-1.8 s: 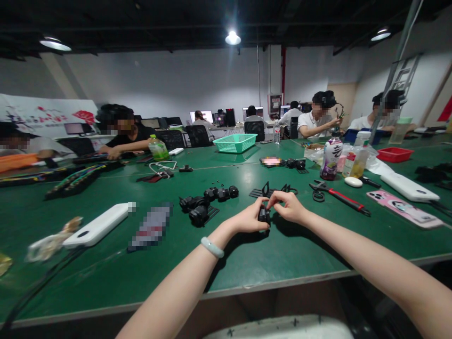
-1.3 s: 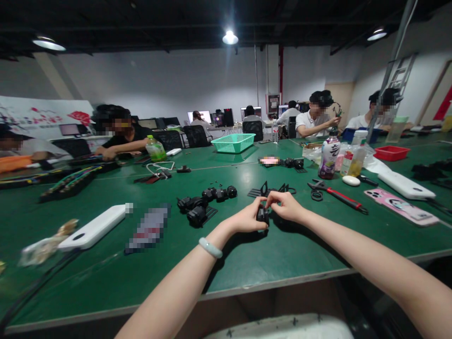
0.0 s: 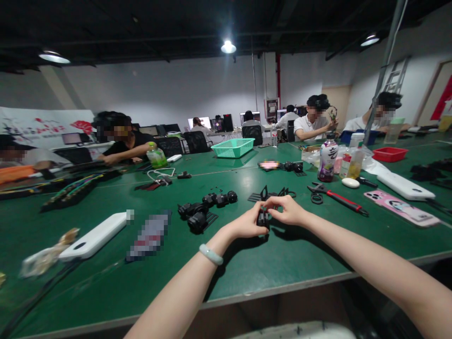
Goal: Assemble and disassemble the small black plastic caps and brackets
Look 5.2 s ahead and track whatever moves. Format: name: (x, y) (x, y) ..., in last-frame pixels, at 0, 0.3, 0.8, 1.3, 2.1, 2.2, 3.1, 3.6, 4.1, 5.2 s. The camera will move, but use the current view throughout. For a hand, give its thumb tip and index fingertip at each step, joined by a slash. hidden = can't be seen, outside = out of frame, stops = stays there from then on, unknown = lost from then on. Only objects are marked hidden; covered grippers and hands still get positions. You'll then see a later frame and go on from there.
right hand: (273, 212)/(265, 210) (271, 216)/(263, 210) (269, 222)/(267, 217) (271, 226)/(268, 216) (268, 216)/(273, 223) (268, 216)/(274, 222) (270, 213)/(270, 216) (270, 210)/(270, 216) (272, 212)/(275, 220) (272, 223)/(269, 216)

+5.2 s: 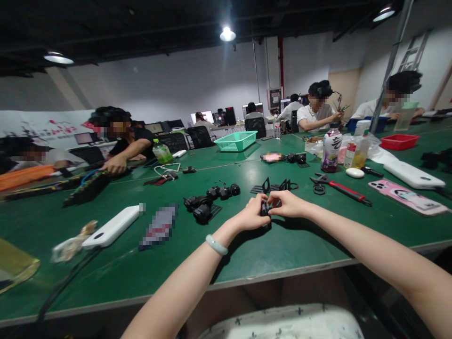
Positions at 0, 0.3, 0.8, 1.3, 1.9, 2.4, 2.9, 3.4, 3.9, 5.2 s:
right hand: (272, 213)/(269, 206) (271, 210)/(266, 207) (268, 203)/(270, 210) (270, 198)/(270, 206) (269, 208)/(271, 212) (273, 218)/(266, 208) (271, 216)/(266, 209) (268, 207)/(265, 210) (269, 200)/(272, 205) (276, 206)/(268, 209)

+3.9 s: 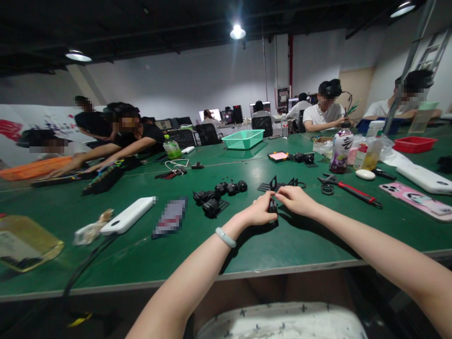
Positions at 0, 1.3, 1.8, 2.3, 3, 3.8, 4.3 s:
right hand: (277, 196)/(279, 201) (283, 202)/(274, 206) (285, 200)/(274, 202) (283, 202)/(272, 199) (287, 200)/(276, 199) (283, 202)/(274, 202) (282, 205)/(275, 205)

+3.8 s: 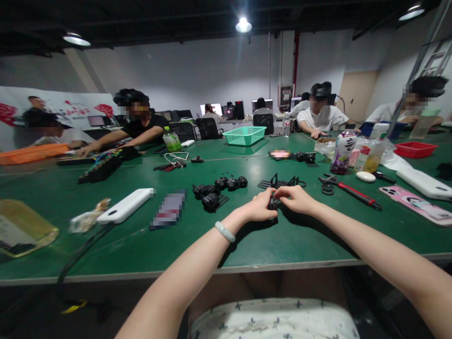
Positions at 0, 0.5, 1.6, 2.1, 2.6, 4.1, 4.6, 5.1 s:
right hand: (284, 200)/(275, 199) (282, 203)/(275, 201) (279, 208)/(274, 202) (279, 206)/(276, 201) (279, 206)/(275, 201) (279, 209)/(277, 199) (278, 206)/(276, 199) (277, 199)/(278, 204)

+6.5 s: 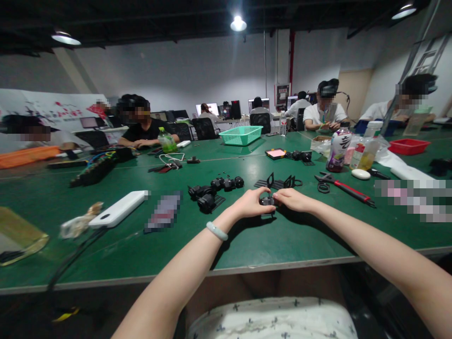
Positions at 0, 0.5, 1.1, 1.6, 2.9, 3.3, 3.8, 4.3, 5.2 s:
right hand: (275, 195)/(276, 205) (277, 210)/(273, 199) (275, 206)/(272, 201) (274, 200)/(274, 206) (275, 211)/(270, 199) (272, 206)/(271, 204) (275, 214)/(271, 199) (273, 210)/(271, 201) (275, 214)/(272, 198)

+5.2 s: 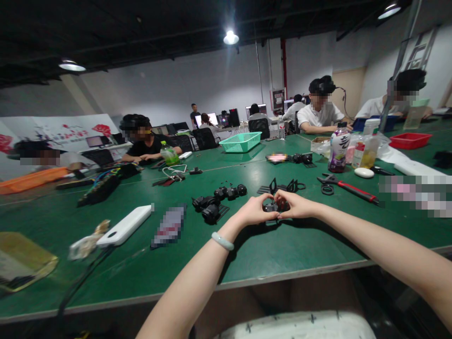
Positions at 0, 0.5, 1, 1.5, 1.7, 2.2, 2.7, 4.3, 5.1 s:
black plastic cap and bracket assembly: (270, 207) (270, 208) (270, 208) (270, 208) (270, 207) (270, 208) (270, 207) (259, 191) (266, 191)
red-handled adjustable wrench: (348, 187) (348, 187) (348, 187) (348, 187) (348, 187) (348, 187) (348, 187) hidden (305, 181)
left hand: (279, 215)/(274, 201) (279, 214)/(275, 200) (278, 215)/(275, 200) (279, 215)/(275, 200) (278, 215)/(275, 200) (279, 215)/(276, 200) (279, 214)/(275, 200) (250, 184)/(259, 187) (267, 197)/(262, 181)
right hand: (281, 220)/(276, 204) (278, 216)/(276, 206) (276, 210)/(277, 209) (277, 210)/(277, 206) (279, 217)/(277, 205) stops

